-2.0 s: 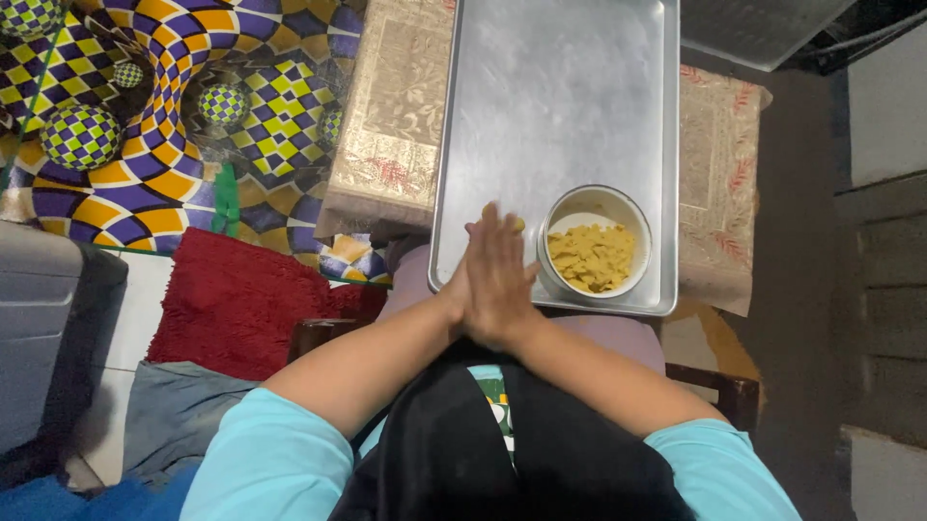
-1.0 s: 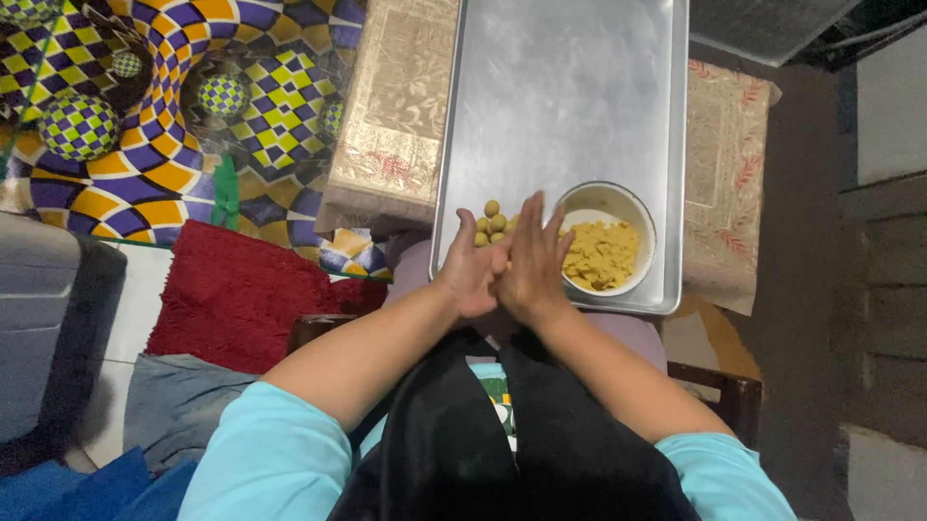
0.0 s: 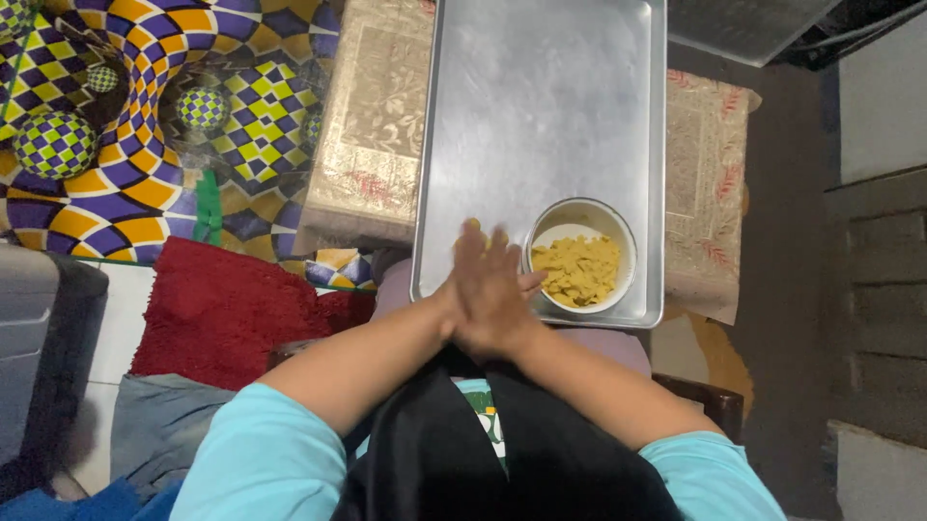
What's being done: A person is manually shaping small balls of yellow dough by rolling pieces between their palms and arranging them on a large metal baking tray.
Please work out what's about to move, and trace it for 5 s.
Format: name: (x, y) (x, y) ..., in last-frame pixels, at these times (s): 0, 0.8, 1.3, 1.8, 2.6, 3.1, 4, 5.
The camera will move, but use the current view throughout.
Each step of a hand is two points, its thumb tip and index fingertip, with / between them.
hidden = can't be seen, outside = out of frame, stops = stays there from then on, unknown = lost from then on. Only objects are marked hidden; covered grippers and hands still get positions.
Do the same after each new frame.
left hand: (533, 277)/(523, 234) (462, 211)/(525, 238) (459, 200)/(525, 225) (443, 214)/(513, 236) (451, 200)/(523, 223) (449, 202)/(521, 229) (459, 204)/(515, 231) (446, 209)/(514, 228)
right hand: (462, 305)/(477, 230) (465, 266)/(487, 203) (455, 309)/(458, 234) (465, 252)/(487, 191) (432, 336)/(438, 261) (457, 317)/(462, 244) (542, 253)/(543, 252) (489, 239)/(483, 206)

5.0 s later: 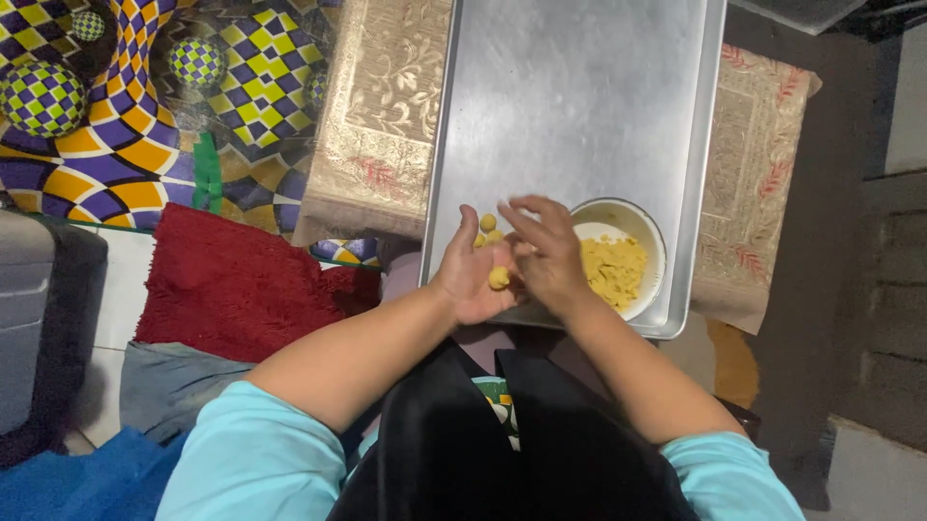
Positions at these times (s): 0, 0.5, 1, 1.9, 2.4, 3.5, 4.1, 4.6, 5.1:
left hand: (460, 211)/(533, 235) (460, 198)/(538, 210) (461, 197)/(528, 214) (468, 206)/(536, 232) (449, 206)/(539, 231) (461, 269)/(495, 217) (434, 182)/(505, 202) (458, 183)/(486, 192) (506, 233)/(523, 230)
right hand: (506, 254)/(501, 214) (475, 322)/(484, 230) (441, 355)/(466, 261) (458, 327)/(483, 243) (486, 265)/(524, 193) (458, 296)/(484, 216) (505, 271)/(489, 252) (525, 239)/(532, 216) (565, 290)/(566, 249)

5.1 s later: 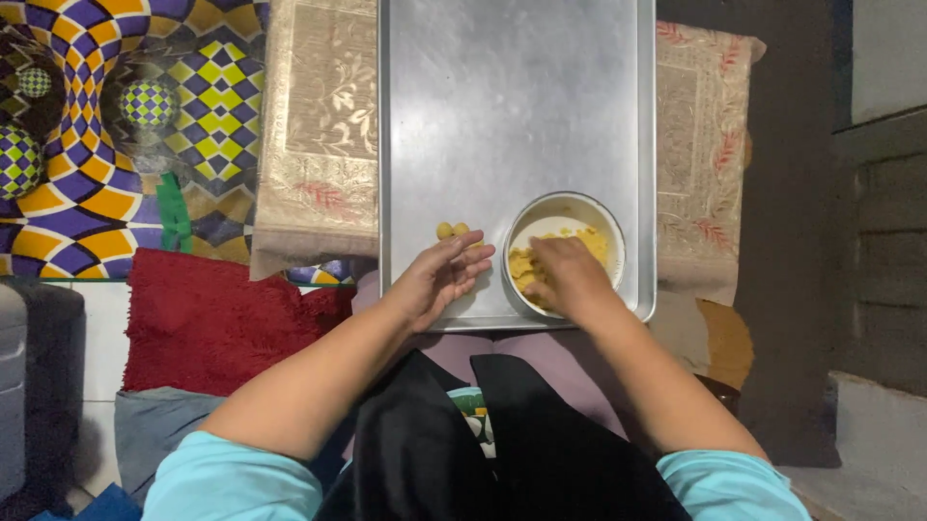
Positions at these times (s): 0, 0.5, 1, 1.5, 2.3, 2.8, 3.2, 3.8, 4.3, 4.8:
piece of yellow dough: hidden hidden hidden hidden hidden (543, 260) (492, 276) (439, 262) hidden hidden
left hand: (458, 241)/(480, 235) (455, 238)/(477, 235) (456, 238)/(477, 234) (456, 236)/(475, 234) (456, 235)/(474, 234) (455, 233)/(474, 231) (440, 225)/(470, 225) (410, 206)/(471, 217) (392, 206)/(483, 221) (401, 210)/(467, 196)
right hand: (531, 288)/(527, 248) (526, 262)/(519, 255) (524, 279)/(524, 264) (530, 272)/(526, 266) (527, 274)/(530, 269) (537, 268)/(528, 254) (502, 276)/(497, 252) (447, 272)/(433, 236) (446, 246)/(454, 165) (396, 297)/(422, 203)

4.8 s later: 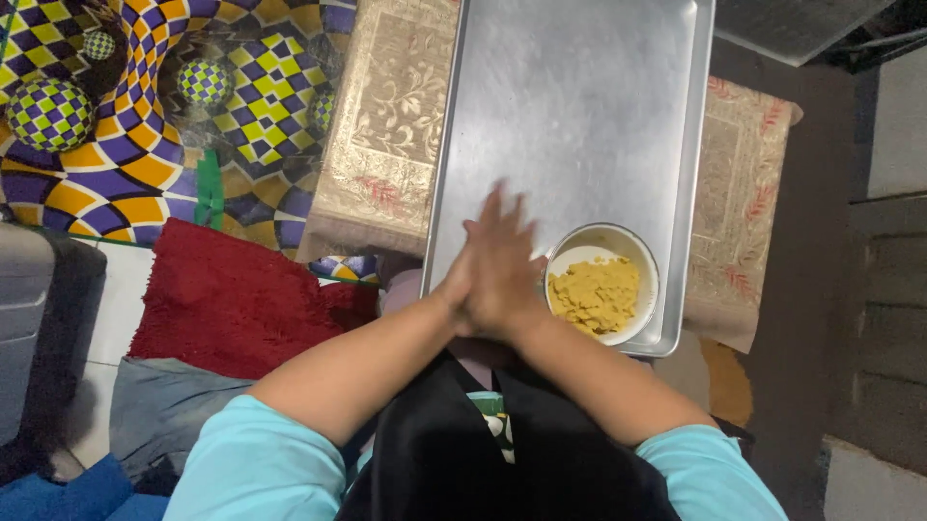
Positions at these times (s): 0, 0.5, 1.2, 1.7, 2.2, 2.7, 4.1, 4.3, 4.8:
left hand: (466, 210)/(524, 208) (449, 206)/(526, 220) (507, 256)/(507, 211) (445, 202)/(526, 213) (464, 210)/(535, 226) (460, 209)/(533, 231) (468, 213)/(542, 228) (452, 288)/(495, 228) (460, 210)/(526, 223)
right hand: (453, 291)/(487, 207) (441, 335)/(473, 242) (451, 317)/(480, 225) (441, 348)/(465, 245) (450, 333)/(471, 252) (467, 326)/(495, 233) (493, 254)/(529, 198) (465, 308)/(497, 224) (459, 325)/(484, 241)

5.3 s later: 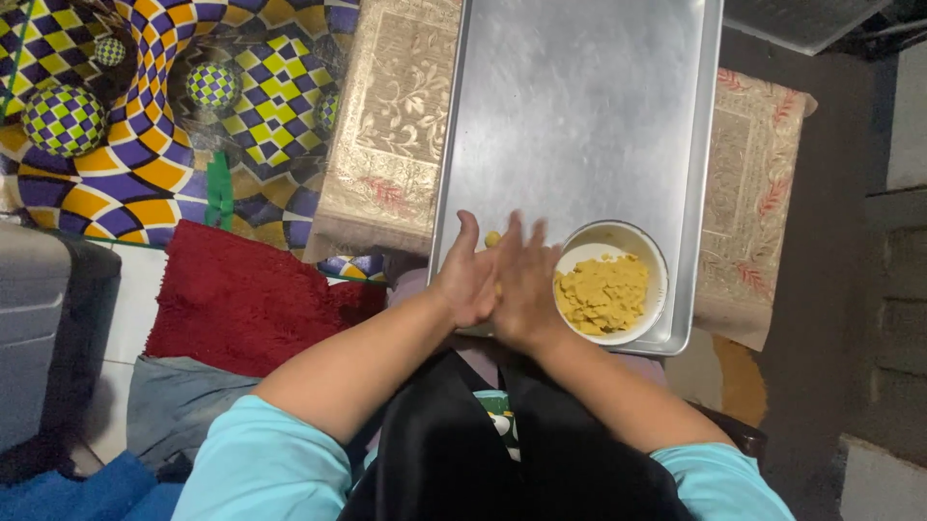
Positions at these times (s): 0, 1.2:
left hand: (457, 212)/(524, 224) (431, 236)/(523, 237)
right hand: (474, 297)/(511, 228) (448, 352)/(463, 254)

